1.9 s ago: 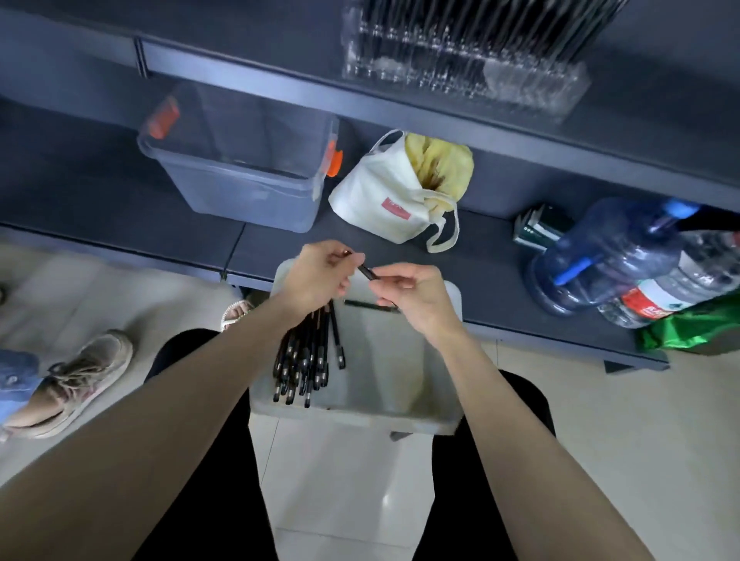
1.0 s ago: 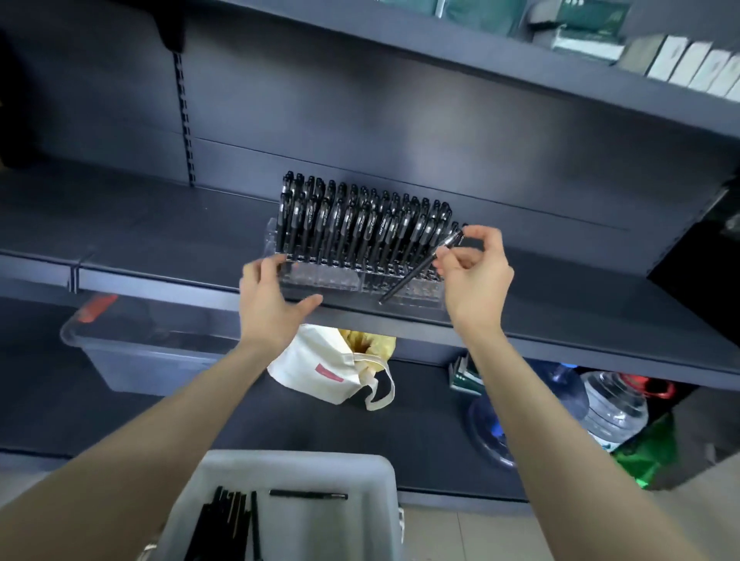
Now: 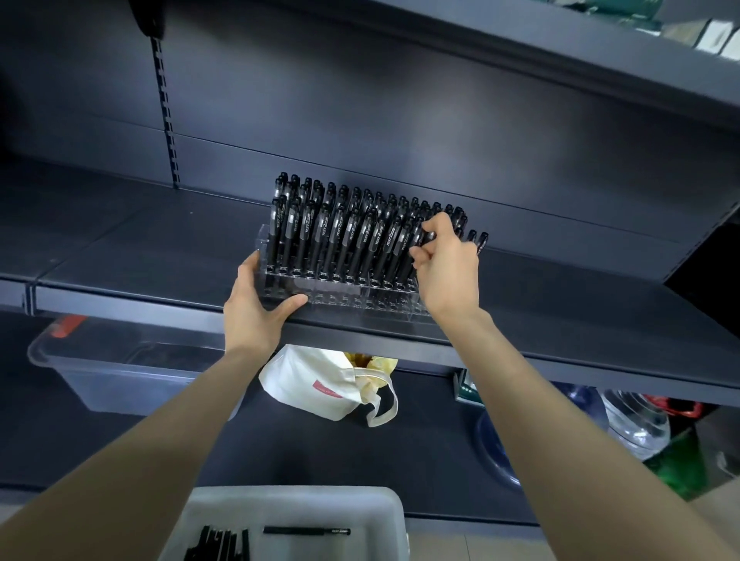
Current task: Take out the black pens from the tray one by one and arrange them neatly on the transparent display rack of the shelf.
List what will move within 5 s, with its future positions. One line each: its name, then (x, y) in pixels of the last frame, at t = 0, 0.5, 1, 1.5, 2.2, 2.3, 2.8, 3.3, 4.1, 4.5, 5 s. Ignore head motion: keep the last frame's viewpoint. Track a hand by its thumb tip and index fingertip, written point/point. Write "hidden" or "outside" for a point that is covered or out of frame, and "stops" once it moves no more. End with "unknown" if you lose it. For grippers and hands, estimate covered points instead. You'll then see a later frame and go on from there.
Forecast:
black pen: (245, 546) (245, 546) (245, 546) outside (326, 482) (355, 432) (452, 259) (439, 246) (430, 263) hidden hidden
left hand: (304, 292)/(259, 249) (250, 400)/(215, 358) outside outside (264, 503)/(272, 501) (292, 466)/(298, 474) (334, 304)/(256, 251) (311, 289)/(240, 253) (293, 319)/(233, 280) (184, 548)/(166, 519) outside
right hand: (425, 245)/(424, 224) (383, 332)/(388, 309) outside outside (344, 490)/(353, 488) (379, 443)/(381, 431) (486, 241)/(500, 223) (463, 220)/(465, 202) (436, 259)/(441, 239) (320, 455)/(322, 439) outside

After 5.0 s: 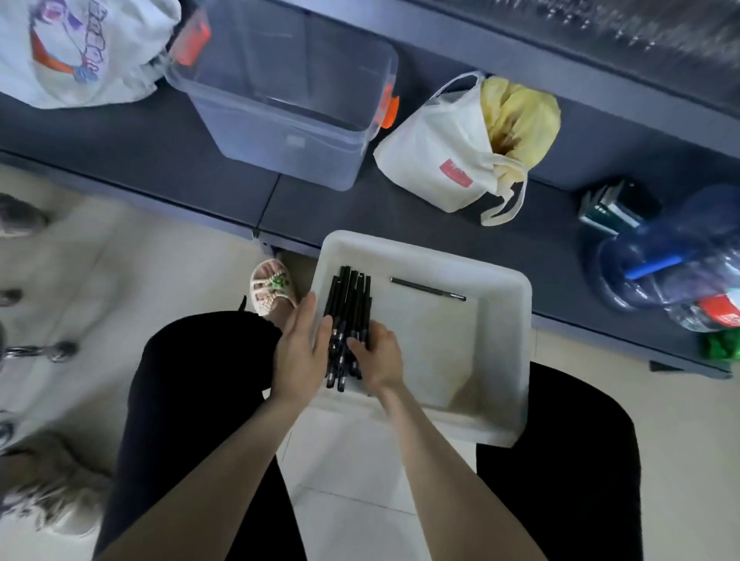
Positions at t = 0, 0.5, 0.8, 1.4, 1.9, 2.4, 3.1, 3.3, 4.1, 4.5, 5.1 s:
black pen: hidden (358, 318) (369, 330) (467, 275) outside outside outside outside hidden hidden hidden
left hand: (324, 319)/(310, 293) (327, 319)/(310, 291) (335, 322)/(313, 296) (440, 259)/(449, 249) (657, 31)/(640, 12) outside outside outside (430, 147)/(394, 87) (335, 313)/(306, 282) (322, 307)/(307, 288)
right hand: (346, 340)/(356, 329) (357, 341)/(357, 343) (375, 346)/(380, 345) (501, 287)/(496, 280) outside outside outside outside (676, 47)/(701, 5) (405, 297)/(417, 281) (397, 322)/(405, 309)

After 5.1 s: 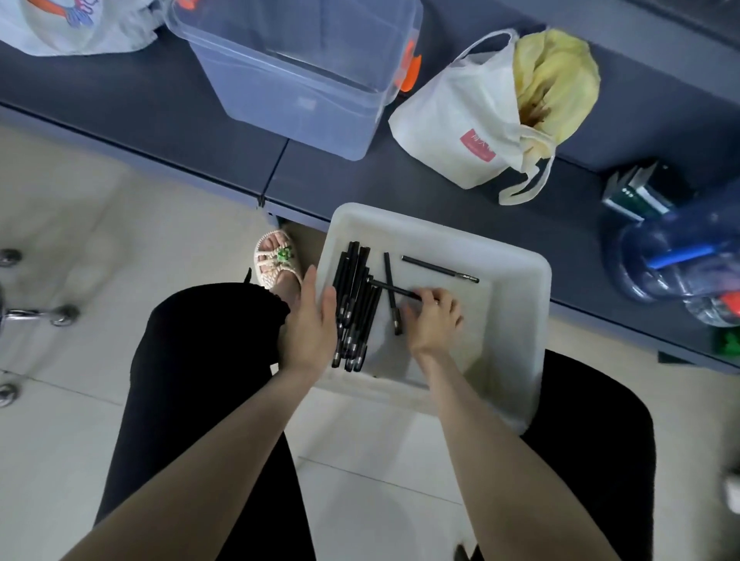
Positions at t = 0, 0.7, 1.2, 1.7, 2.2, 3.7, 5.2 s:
black pen: (399, 290) (485, 227) outside outside outside hidden hidden
black pen: (391, 294) (391, 294) (391, 294) (391, 294) (391, 294) (384, 292) outside
left hand: (331, 284)/(315, 263) (444, 218)/(448, 221) outside outside outside (347, 286)/(321, 254) outside
right hand: (408, 302)/(417, 289) (534, 232)/(543, 227) outside outside outside (377, 317)/(385, 316) outside

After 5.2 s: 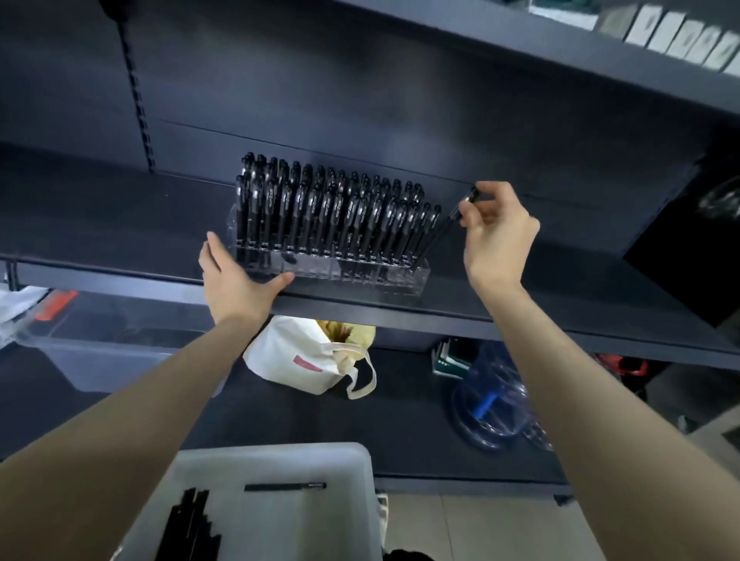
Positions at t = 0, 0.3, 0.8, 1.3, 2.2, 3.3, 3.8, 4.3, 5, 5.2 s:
black pen: (446, 226) (437, 218) (418, 236) (417, 239) hidden hidden hidden hidden hidden hidden
black pen: hidden hidden hidden hidden hidden (259, 464) (417, 276) (454, 228) (428, 234) (427, 236)
left hand: (291, 269)/(209, 230) (287, 264)/(215, 231) (283, 266)/(216, 232) (272, 286)/(207, 247) outside/(124, 536) (234, 433)/(240, 434) (311, 293)/(277, 275) (297, 262)/(214, 229) stops
right hand: (470, 200)/(472, 188) (457, 193)/(461, 184) (428, 216)/(426, 209) (426, 233)/(428, 221) outside (270, 473)/(269, 463) (432, 263)/(455, 253) (465, 211)/(481, 197) (450, 214)/(446, 202) (451, 219)/(443, 210)

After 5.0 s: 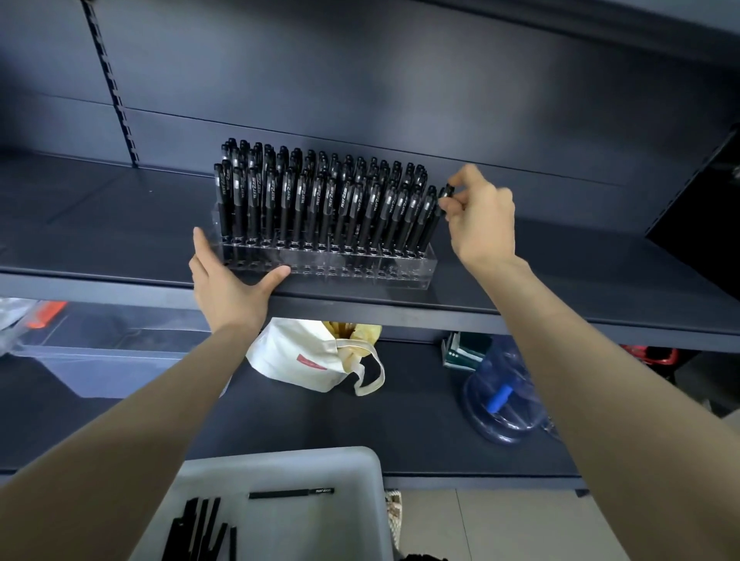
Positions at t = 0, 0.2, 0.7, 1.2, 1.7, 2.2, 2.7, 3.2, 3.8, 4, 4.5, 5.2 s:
black pen: (232, 544) (232, 544) (232, 544) (232, 544) (232, 544) outside (224, 468) (270, 237) (246, 187) (238, 198) (237, 205) hidden
black pen: hidden hidden hidden hidden (255, 532) (272, 525) stops
left hand: (286, 261)/(197, 226) (287, 262)/(199, 227) (237, 322)/(173, 283) outside/(133, 546) outside outside (180, 461)/(186, 451) (190, 273)/(187, 270) (235, 267)/(204, 221) (233, 260)/(208, 220) (231, 261)/(211, 228) (148, 540)/(121, 517)
right hand: (458, 197)/(452, 183) (459, 203)/(449, 193) (416, 254)/(423, 239) (252, 544)/(259, 520) outside outside (239, 495)/(242, 480) (267, 214)/(294, 195) (224, 156)/(243, 136) (217, 169)/(227, 151) (212, 180)/(220, 167) (231, 457)/(239, 439)

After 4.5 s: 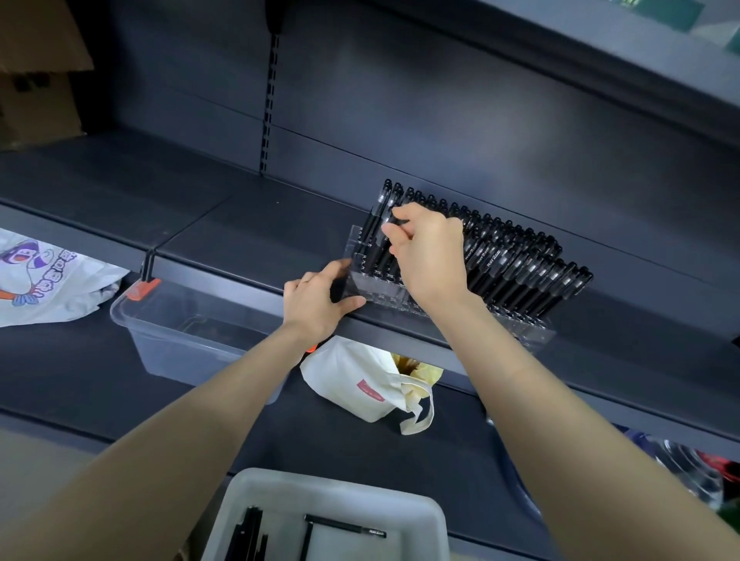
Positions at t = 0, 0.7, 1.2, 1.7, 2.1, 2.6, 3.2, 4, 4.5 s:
black pen: (306, 542) (306, 542) outside (297, 525) (377, 358) (422, 235) (400, 241) (397, 245) hidden
left hand: (363, 290)/(347, 254) (239, 548)/(212, 515) outside/(193, 559) (257, 540)/(250, 493) (335, 408)/(344, 409) (374, 305)/(350, 251) (366, 293)/(352, 244) (356, 301)/(342, 254) (259, 504)/(238, 472)
right hand: (387, 221)/(390, 209) (331, 483)/(337, 465) outside outside/(315, 550) (407, 378)/(417, 365) (451, 206)/(468, 192) (417, 219)/(417, 205) (412, 230)/(415, 209) (360, 450)/(361, 434)

